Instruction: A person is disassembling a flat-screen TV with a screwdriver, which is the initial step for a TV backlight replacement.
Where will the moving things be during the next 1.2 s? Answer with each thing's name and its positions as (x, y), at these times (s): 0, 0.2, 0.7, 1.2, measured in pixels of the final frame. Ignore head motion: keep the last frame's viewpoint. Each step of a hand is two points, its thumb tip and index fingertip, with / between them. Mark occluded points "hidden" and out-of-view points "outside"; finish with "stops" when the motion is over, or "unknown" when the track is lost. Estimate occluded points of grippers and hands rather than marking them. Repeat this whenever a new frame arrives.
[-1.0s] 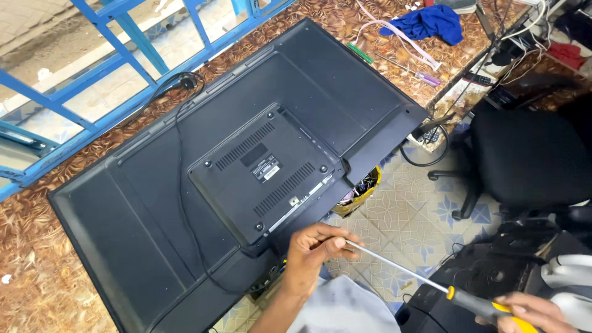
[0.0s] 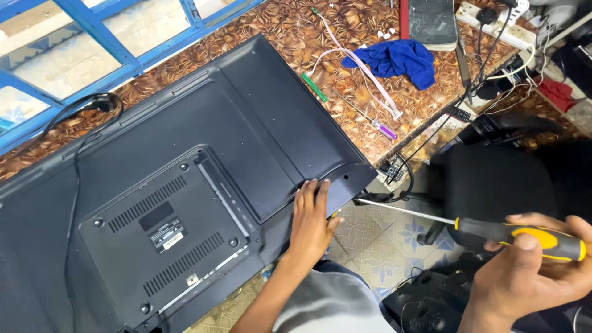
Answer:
yellow and black screwdriver: (467, 226) (466, 189) (428, 159) (409, 151)
left hand: (340, 218)/(326, 184) (350, 205)/(331, 170) (354, 208)/(333, 170) (355, 208)/(335, 169)
right hand: (526, 232)/(567, 221) (503, 192)/(550, 171) (445, 167)/(476, 130) (425, 162)/(447, 121)

